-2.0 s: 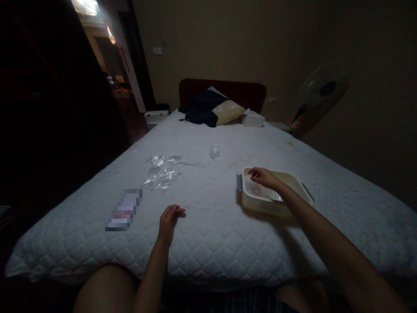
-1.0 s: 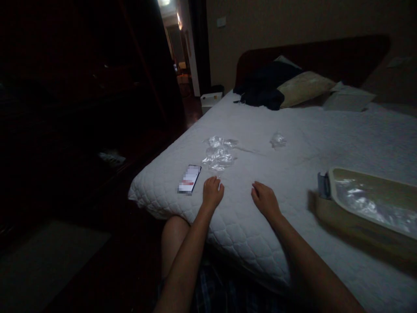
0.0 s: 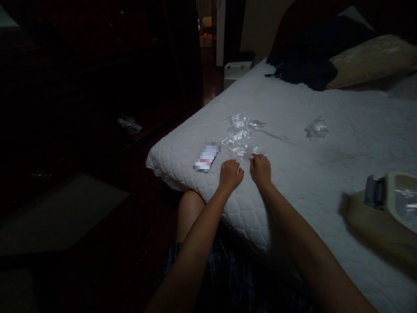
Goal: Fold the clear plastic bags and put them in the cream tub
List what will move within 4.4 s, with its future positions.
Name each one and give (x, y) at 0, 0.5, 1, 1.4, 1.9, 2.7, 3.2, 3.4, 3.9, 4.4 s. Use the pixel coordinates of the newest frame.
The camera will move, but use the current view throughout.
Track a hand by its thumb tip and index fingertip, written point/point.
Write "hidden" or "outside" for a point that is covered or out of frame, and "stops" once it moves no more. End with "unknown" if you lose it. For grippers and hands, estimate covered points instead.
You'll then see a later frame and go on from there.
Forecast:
clear plastic bag: (248, 152) (261, 159) (282, 178) (283, 180) (285, 184) (274, 193) (273, 192) (271, 190) (272, 185) (267, 181)
left hand: (241, 169)/(241, 168) (241, 170)/(242, 168) (241, 170)/(242, 167) (248, 172)/(248, 169) (281, 184)/(277, 183) (258, 167)/(256, 177) (259, 168)/(257, 176) (258, 167)/(257, 173) (271, 177)/(265, 174) (260, 167)/(261, 172)
right hand: (253, 161)/(252, 156) (263, 164)/(259, 163) (293, 180)/(290, 178) (296, 181)/(292, 182) (295, 181)/(291, 182) (306, 183)/(302, 181) (318, 182)/(301, 178) (303, 186)/(295, 174) (291, 186)/(287, 175) (271, 195)/(277, 180)

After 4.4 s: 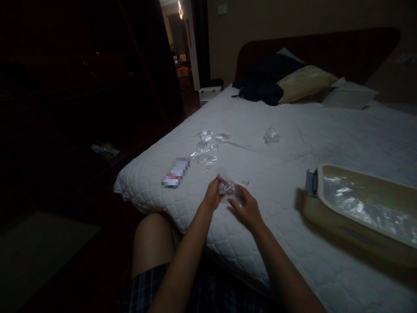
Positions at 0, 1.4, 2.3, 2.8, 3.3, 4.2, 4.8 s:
clear plastic bag: (227, 188) (238, 195) (241, 193) (236, 195) (247, 206) (237, 208) (236, 211)
left hand: (221, 175)/(224, 180) (234, 188)/(235, 184) (229, 185)/(228, 181) (226, 185)/(225, 181) (219, 178)/(227, 183) (228, 182)/(230, 177) (230, 185)/(231, 183)
right hand: (232, 200)/(237, 185) (247, 190)/(245, 188) (262, 190)/(264, 185) (260, 188)/(254, 183) (262, 195)/(261, 184) (258, 189)/(253, 185) (253, 192)/(253, 188)

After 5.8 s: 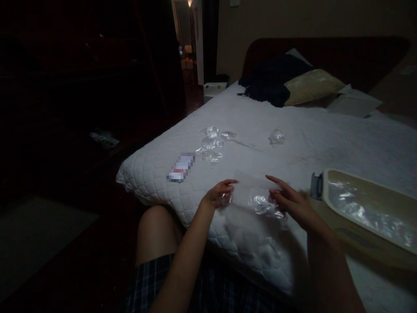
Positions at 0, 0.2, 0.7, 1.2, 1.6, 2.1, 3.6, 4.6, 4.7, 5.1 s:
clear plastic bag: (254, 217) (252, 221) (255, 218) (243, 201) (242, 203) (242, 203) (244, 205) (243, 212) stops
left hand: (231, 189)/(236, 182) (234, 184)/(236, 182) (234, 189)/(233, 188) (225, 181)/(225, 181) (226, 180)/(224, 181) (219, 179)/(217, 183) (210, 191)/(217, 190) (218, 198)/(220, 197) (218, 198)/(219, 197) (222, 198)/(218, 197)
right hand: (270, 192)/(266, 179) (266, 192)/(265, 188) (268, 193)/(267, 192) (261, 183)/(261, 185) (261, 185)/(262, 184) (262, 185)/(263, 184) (216, 204)/(216, 205) (232, 197)/(230, 197) (234, 196)/(232, 197) (237, 196)/(235, 193)

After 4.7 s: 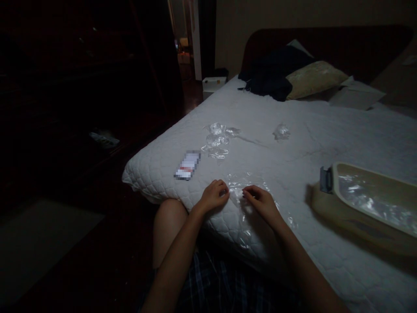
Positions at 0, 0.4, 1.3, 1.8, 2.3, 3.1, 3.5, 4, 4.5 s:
left hand: (228, 194)/(229, 194) (232, 194)/(228, 194) (237, 199)/(235, 200) (236, 200)/(234, 202) (274, 217)/(269, 218) (305, 223)/(302, 221) (280, 197)/(279, 197) (264, 197)/(260, 199) (261, 199)/(261, 198)
right hand: (245, 192)/(243, 193) (248, 192)/(245, 188) (241, 193)/(240, 196) (253, 192)/(252, 196) (300, 193)/(296, 195) (303, 194)/(299, 195) (303, 194)/(299, 195) (289, 201)/(285, 201) (274, 202)/(268, 203)

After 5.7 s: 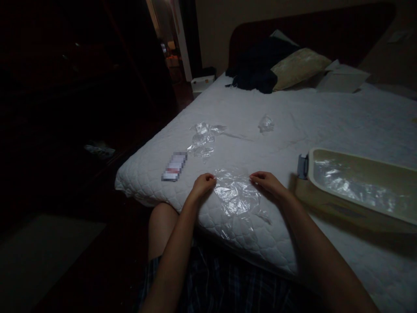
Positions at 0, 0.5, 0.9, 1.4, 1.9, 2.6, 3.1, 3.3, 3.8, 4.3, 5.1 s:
right hand: (251, 178)/(250, 180) (256, 179)/(254, 180) (256, 180)/(255, 179) (257, 181)/(257, 178) (258, 180)/(257, 177) (235, 182)/(235, 183) (251, 184)/(251, 186) (258, 185)/(256, 187) (265, 185)/(263, 183) (258, 191)/(260, 191) (260, 192)/(261, 189)

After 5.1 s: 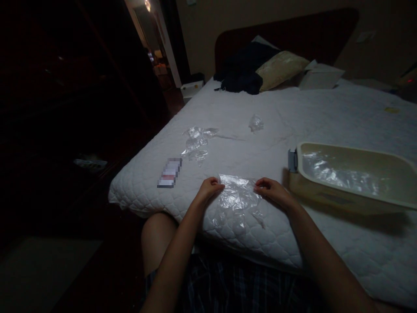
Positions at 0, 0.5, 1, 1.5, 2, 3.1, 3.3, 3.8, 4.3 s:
clear plastic bag: (238, 200) (237, 201) (239, 204) (240, 210) (241, 210) (234, 208) (232, 208) (233, 202) (234, 197)
left hand: (225, 186)/(219, 186) (222, 187)/(220, 186) (221, 189)/(220, 186) (220, 191)/(219, 189) (216, 195)/(223, 193) (217, 197)/(222, 192) (213, 194)/(215, 191) (219, 197)/(219, 184) (222, 188)/(220, 180)
right hand: (256, 189)/(257, 186) (255, 189)/(255, 184) (255, 191)/(256, 190) (258, 191)/(257, 190) (263, 191)/(259, 194) (253, 211)/(248, 192) (255, 207)/(249, 191) (253, 197)/(252, 188) (250, 186)/(252, 183)

